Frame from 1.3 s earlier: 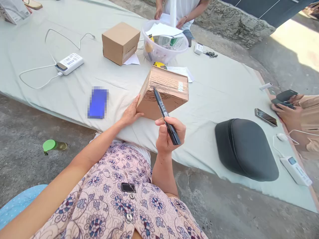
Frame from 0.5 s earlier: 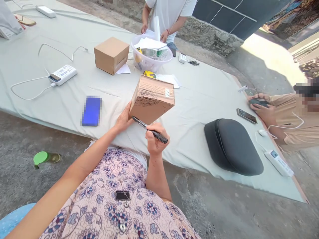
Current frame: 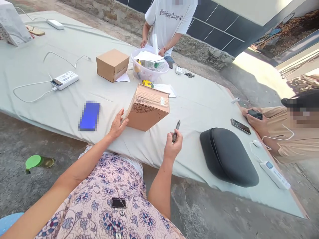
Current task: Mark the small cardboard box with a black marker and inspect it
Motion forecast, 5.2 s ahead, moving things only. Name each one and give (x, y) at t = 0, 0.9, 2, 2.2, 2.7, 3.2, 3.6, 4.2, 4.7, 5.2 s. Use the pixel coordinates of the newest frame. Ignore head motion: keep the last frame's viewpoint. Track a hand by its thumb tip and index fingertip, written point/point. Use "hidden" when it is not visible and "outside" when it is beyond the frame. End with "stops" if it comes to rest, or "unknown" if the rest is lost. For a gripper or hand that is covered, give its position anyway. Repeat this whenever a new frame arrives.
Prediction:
small cardboard box with black marker lines: (148, 107) (148, 107) (148, 107) (148, 107) (148, 107) (148, 107) (148, 107) (152, 108) (149, 110) (145, 114)
black marker: (176, 131) (160, 130) (162, 132) stops
smartphone with blue-purple screen: (90, 116) (98, 118) (134, 124) (138, 128) (135, 124) (96, 114) stops
left hand: (127, 120)/(124, 110) (91, 112)/(91, 114) (123, 121)/(120, 119) (128, 124)/(125, 122) (125, 121)/(121, 120) (88, 110)/(88, 110) (96, 111)/(92, 107) (145, 122)/(139, 96) (138, 117)/(135, 105) (131, 112)/(121, 97)
right hand: (170, 134)/(173, 131) (159, 136)/(160, 132) (142, 148)/(139, 134) (134, 158)/(131, 142) (131, 150)/(130, 140) (144, 139)/(142, 134) (148, 137)/(149, 132) (143, 133)/(151, 124) (161, 134)/(168, 127) (150, 128)/(154, 123)

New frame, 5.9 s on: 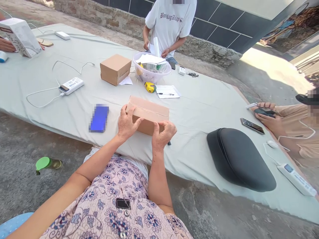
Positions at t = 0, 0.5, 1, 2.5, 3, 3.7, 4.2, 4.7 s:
left hand: (144, 118)/(135, 107) (129, 113)/(129, 103) (144, 127)/(140, 115) (144, 130)/(136, 112) (143, 129)/(137, 113) (131, 117)/(130, 107) (124, 124)/(125, 125) (125, 126)/(123, 126)
right hand: (156, 122)/(158, 124) (154, 131)/(148, 127) (154, 129)/(156, 122) (146, 130)/(142, 125) (163, 114)/(172, 111) (167, 126)/(168, 126) (158, 133)/(158, 133) (161, 137)/(163, 134)

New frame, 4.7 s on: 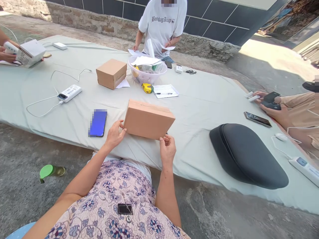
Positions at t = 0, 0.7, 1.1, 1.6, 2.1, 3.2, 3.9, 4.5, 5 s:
small cardboard box with black marker lines: (149, 119) (145, 118) (143, 118) (142, 119) (142, 118) (147, 125) (147, 122) stops
left hand: (124, 129)/(122, 129) (139, 124)/(126, 111) (140, 126)/(124, 110) (122, 128)/(120, 124) (119, 130)/(119, 131) (126, 128)/(124, 123) (143, 131)/(131, 117) (127, 127)/(122, 115) (120, 132)/(121, 133)
right hand: (161, 138)/(163, 135) (150, 127)/(162, 128) (150, 128)/(160, 129) (155, 136)/(158, 133) (151, 139)/(152, 139) (165, 137)/(168, 137) (145, 129)/(164, 125) (162, 137)/(169, 132) (155, 140)/(156, 141)

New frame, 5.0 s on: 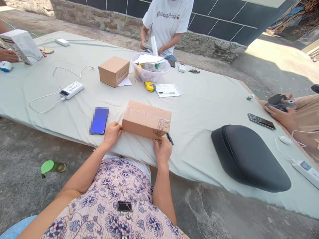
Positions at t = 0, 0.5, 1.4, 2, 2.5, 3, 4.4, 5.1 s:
small cardboard box with black marker lines: (147, 120) (148, 120) (146, 120) (144, 120) (146, 119) (149, 122) (141, 113) (145, 115)
left hand: (121, 130)/(122, 131) (123, 129)/(122, 129) (142, 129)/(124, 116) (123, 128)/(123, 125) (122, 128)/(122, 129) (140, 132)/(125, 116) (141, 136)/(141, 121) (137, 133)/(139, 122)
right hand: (156, 140)/(157, 140) (161, 139)/(163, 140) (147, 130)/(164, 131) (158, 138)/(159, 137) (158, 139)/(160, 140) (150, 135)/(173, 130) (145, 139)/(143, 131) (156, 130)/(160, 124)

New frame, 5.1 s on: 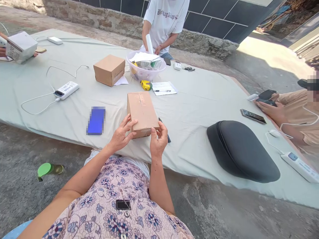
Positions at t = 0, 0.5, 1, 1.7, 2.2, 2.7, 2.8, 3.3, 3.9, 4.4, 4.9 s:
small cardboard box with black marker lines: (142, 114) (137, 111) (142, 116) (140, 117) (142, 119) (140, 119) (140, 118) (135, 117) (136, 114) stops
black marker: (168, 137) (168, 137) (168, 137) (168, 137) (168, 137) (168, 137) (168, 137) (162, 127) (165, 131) (157, 141) (157, 140)
left hand: (135, 132)/(137, 121) (124, 124)/(123, 115) (124, 121)/(122, 116) (126, 119)/(125, 117) (129, 123)/(129, 123) unknown
right hand: (153, 128)/(157, 122) (151, 132)/(150, 130) (142, 134)/(164, 122) (142, 138)/(157, 124) (149, 132)/(156, 129) (149, 131)/(153, 129) (149, 131)/(153, 128) (163, 132)/(163, 126) (157, 139)/(163, 127) (150, 143)/(148, 140) (155, 140)/(153, 137)

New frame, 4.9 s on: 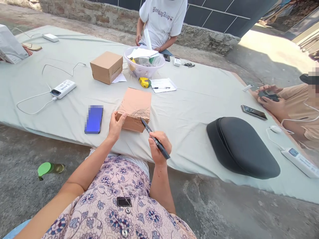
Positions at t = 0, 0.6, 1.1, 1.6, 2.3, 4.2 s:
black marker: (155, 138) (163, 128) (165, 126) stops
smartphone with blue-purple screen: (94, 119) (94, 119) (97, 118) (106, 125) (106, 118) hidden
left hand: (125, 113)/(122, 111) (118, 113)/(112, 107) (93, 115)/(91, 116) (100, 119)/(102, 122) (99, 114)/(96, 115) unknown
right hand: (154, 138)/(152, 135) (153, 131)/(162, 126) (159, 129)/(164, 126) (165, 130)/(169, 127) (171, 133)/(171, 130) (143, 137)/(142, 131)

